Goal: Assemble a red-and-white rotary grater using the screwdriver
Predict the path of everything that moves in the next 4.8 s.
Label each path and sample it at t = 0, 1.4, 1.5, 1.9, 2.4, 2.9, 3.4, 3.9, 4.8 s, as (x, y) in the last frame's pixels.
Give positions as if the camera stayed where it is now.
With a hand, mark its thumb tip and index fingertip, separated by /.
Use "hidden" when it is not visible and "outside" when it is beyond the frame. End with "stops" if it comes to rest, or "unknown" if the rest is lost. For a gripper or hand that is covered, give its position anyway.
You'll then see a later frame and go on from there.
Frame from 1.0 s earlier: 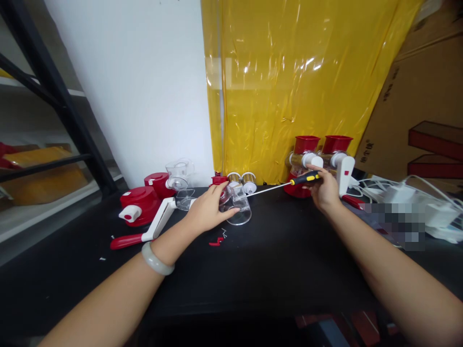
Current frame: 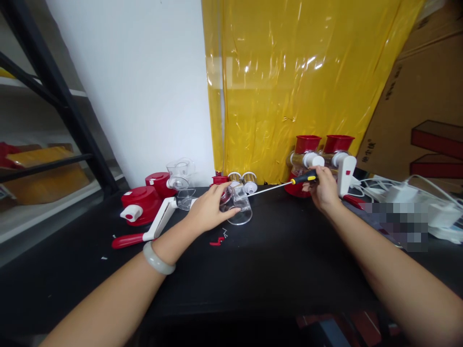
left hand: (238, 209)/(231, 183) (238, 209)/(232, 182) (238, 209)/(232, 183) (237, 208)/(231, 182) (237, 207)/(233, 181) (235, 206)/(218, 188) (235, 206)/(225, 189) (236, 206)/(228, 190) (236, 210)/(227, 198)

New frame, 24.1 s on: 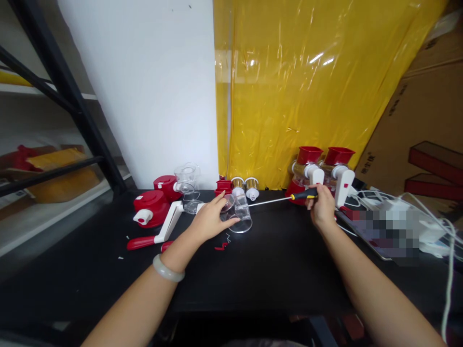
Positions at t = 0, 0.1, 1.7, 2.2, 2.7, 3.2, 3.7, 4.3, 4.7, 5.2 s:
right hand: (319, 184)/(311, 187) (321, 184)/(311, 188) (329, 187)/(316, 184) unknown

